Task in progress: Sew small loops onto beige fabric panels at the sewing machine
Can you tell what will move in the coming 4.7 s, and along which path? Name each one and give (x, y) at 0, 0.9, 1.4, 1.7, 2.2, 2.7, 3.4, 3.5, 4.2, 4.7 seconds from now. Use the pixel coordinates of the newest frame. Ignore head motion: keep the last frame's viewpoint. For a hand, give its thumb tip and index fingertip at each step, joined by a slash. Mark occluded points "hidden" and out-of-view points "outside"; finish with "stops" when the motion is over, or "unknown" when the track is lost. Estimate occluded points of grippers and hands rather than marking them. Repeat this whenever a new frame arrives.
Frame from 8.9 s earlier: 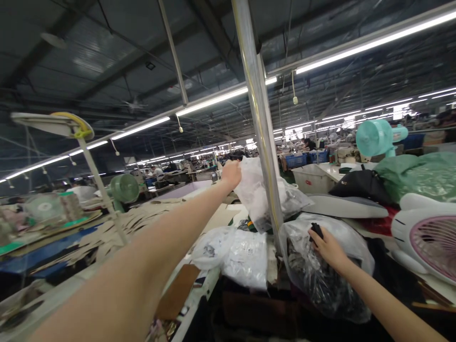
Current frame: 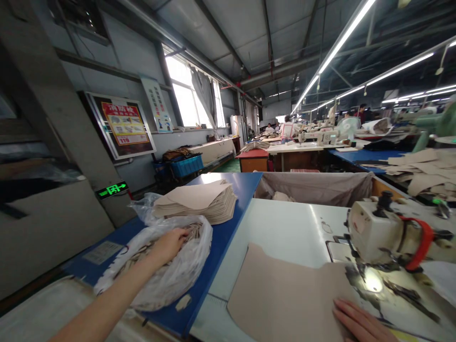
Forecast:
single beige fabric panel: hidden (285, 300) (287, 284) stops
small beige fabric loop: hidden (232, 257) (403, 336) (398, 309) (325, 263) (331, 266) (346, 282) (348, 281) (367, 294) (369, 294)
small metal ring: hidden hidden hidden hidden hidden outside (368, 285) (369, 284) (377, 298) (366, 293)
left hand: (184, 235)/(189, 235) (240, 255)/(242, 253) outside (373, 303)/(367, 306) (336, 269)/(330, 270) (343, 270)/(340, 273) (352, 288)/(359, 293) (351, 286)/(358, 291) (367, 297)/(364, 298) (369, 296)/(355, 287)

